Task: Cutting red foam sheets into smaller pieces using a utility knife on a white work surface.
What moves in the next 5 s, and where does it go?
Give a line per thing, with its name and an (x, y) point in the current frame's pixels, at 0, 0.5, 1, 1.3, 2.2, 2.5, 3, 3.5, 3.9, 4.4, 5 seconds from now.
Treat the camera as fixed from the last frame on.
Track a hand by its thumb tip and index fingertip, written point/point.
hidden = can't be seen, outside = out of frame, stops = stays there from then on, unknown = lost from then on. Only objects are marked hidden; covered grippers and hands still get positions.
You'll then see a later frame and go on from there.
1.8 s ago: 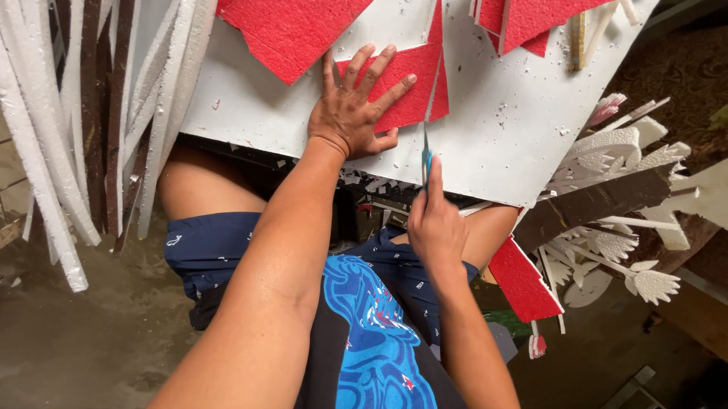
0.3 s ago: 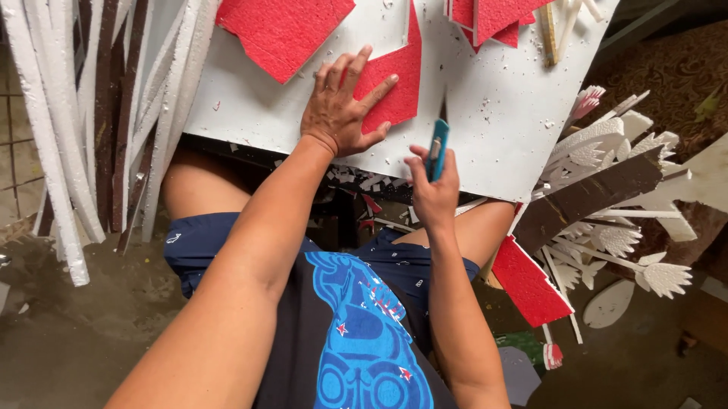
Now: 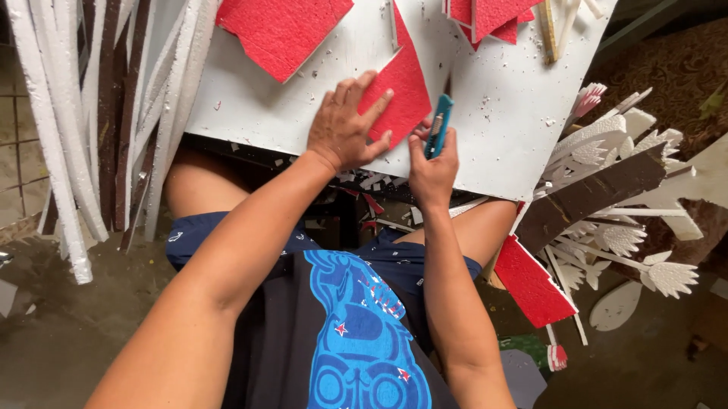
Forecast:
blue utility knife: (439, 119) (457, 117) (448, 94) (430, 115) (422, 109) (422, 104) (421, 108) (418, 124) (415, 143) (416, 159) (426, 101)
left hand: (389, 132)/(388, 89) (384, 147)/(392, 123) (389, 131)/(403, 82) stops
right hand: (412, 135)/(421, 133) (427, 136)/(435, 134) (428, 109)/(434, 108) (422, 138)/(445, 107) (417, 133)/(435, 100) (414, 135)/(435, 99) (415, 139)/(433, 103) (413, 157)/(429, 120) (409, 174)/(426, 138) (412, 189)/(428, 152) (421, 130)/(440, 95)

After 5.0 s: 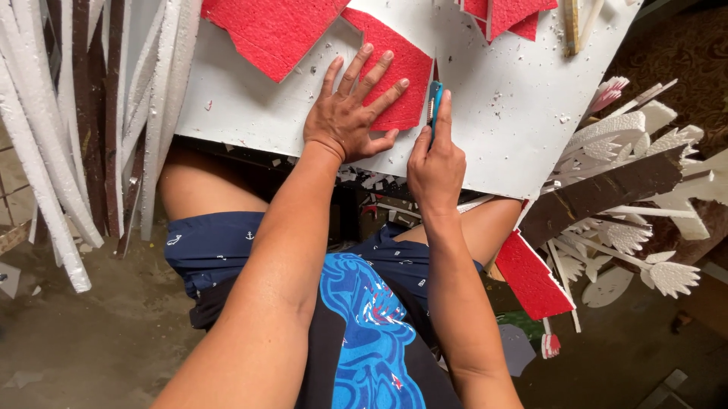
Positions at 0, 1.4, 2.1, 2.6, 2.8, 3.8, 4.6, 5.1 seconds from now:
blue utility knife: (435, 100) (420, 145) (419, 151) (452, 152) (443, 109) (457, 139) (469, 107) (452, 113)
red foam piece with pointed tip: (394, 78) (394, 78) (394, 78) (394, 78) (394, 78) (411, 89) (394, 118) (378, 79)
left hand: (397, 130)/(409, 78) (398, 130)/(409, 75) (396, 131)/(409, 76) (398, 132)/(410, 80) (399, 128)/(408, 78) (394, 123)/(413, 95) (388, 161)/(411, 103) (384, 121)/(407, 78)
right hand: (427, 131)/(450, 93) (414, 177)/(432, 138) (413, 182)/(431, 143) (439, 167)/(442, 167) (429, 122)/(440, 116) (416, 135)/(436, 149) (434, 114)/(447, 116) (429, 130)/(434, 126)

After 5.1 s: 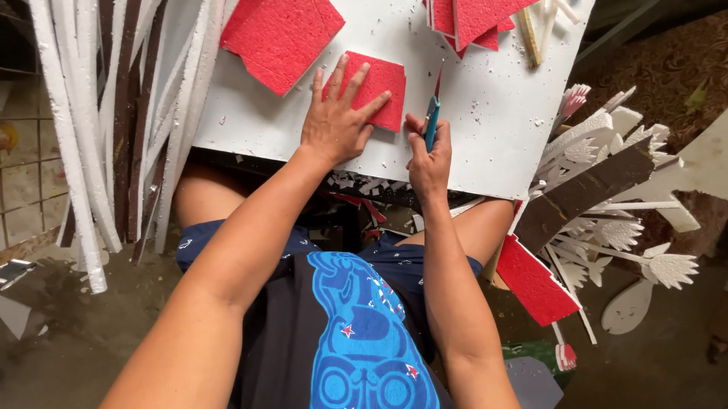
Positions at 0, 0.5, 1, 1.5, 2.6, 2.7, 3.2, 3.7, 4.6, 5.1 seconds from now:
blue utility knife: (432, 116) (420, 112) (409, 104) (407, 103) (405, 115) (404, 117) (404, 136) (404, 155) (411, 102) (406, 96)
left hand: (374, 130)/(391, 91) (392, 128)/(389, 88) stops
right hand: (414, 133)/(418, 129) (414, 138)/(427, 108) (408, 130)/(417, 101) (406, 129)/(414, 100) (403, 143)/(412, 114) (404, 146)/(413, 118) (404, 163)/(414, 137) (403, 182)/(411, 153) (408, 127)/(418, 98) (404, 123)/(415, 94)

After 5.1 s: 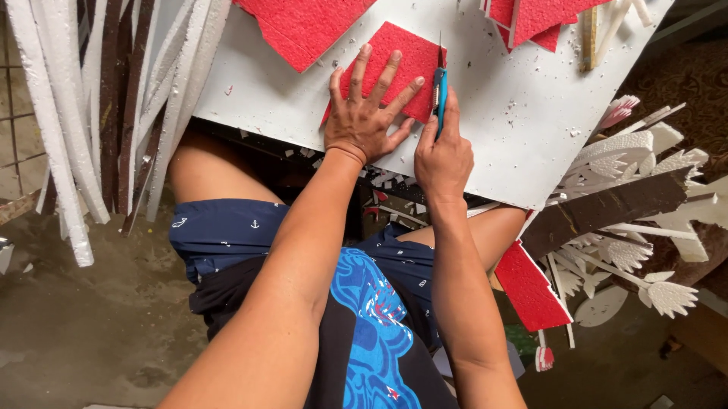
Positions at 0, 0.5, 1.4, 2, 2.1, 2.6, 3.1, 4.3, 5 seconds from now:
blue utility knife: (440, 89) (440, 89) (430, 144) (447, 160) (450, 129) (442, 92) (442, 92) (440, 95) (431, 138)
right hand: (434, 119)/(451, 87) (433, 122)/(450, 92) (424, 174)/(440, 144) (443, 188)/(457, 159) (445, 158)/(457, 128) (437, 121)/(454, 91) (438, 122)/(453, 91) (436, 124)/(447, 95) (426, 166)/(439, 137)

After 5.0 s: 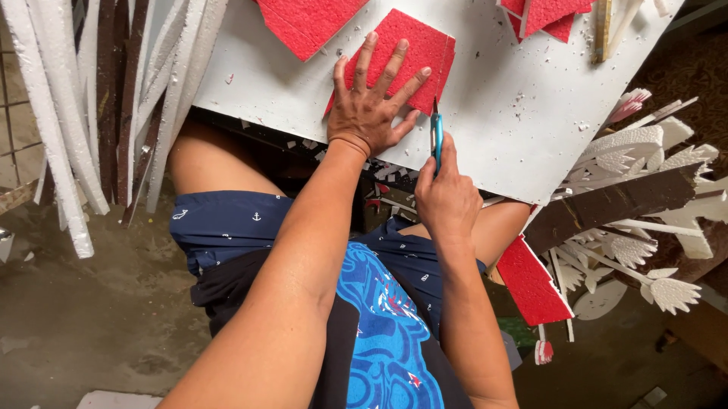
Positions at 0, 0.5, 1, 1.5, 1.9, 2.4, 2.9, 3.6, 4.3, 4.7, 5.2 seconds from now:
blue utility knife: (437, 133) (447, 161) (450, 86) (447, 83) (446, 99) (465, 182) (467, 78) (493, 170) (493, 128) (455, 112) (451, 88)
red foam piece with pointed tip: (398, 65) (398, 65) (398, 65) (398, 65) (398, 65) (398, 65) (398, 65) (418, 78) stops
narrow red and white foam strip: (446, 68) (446, 68) (446, 68) (446, 68) (446, 68) (446, 68) (464, 101) hidden hidden hidden hidden
left hand: (418, 111)/(430, 66) (417, 111)/(431, 66) (419, 112)/(430, 67) (417, 111)/(429, 66) (418, 112)/(432, 67) (418, 114)/(432, 68) (419, 110)/(432, 65) (443, 100)/(423, 32) (419, 109)/(421, 50) stops
right hand: (431, 162)/(445, 132) (442, 190)/(456, 161) (443, 116)/(459, 84) (441, 114)/(457, 83) (440, 130)/(450, 99) (447, 200)/(454, 211) (453, 106)/(459, 107) (455, 183)/(465, 174) (478, 146)/(472, 143) (445, 132)/(473, 101) (441, 111)/(466, 78)

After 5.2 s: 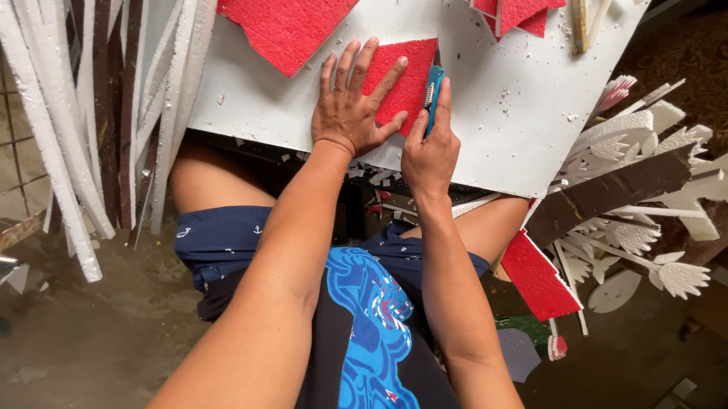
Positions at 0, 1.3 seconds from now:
right hand: (426, 114)/(447, 80) (418, 128)/(440, 93)

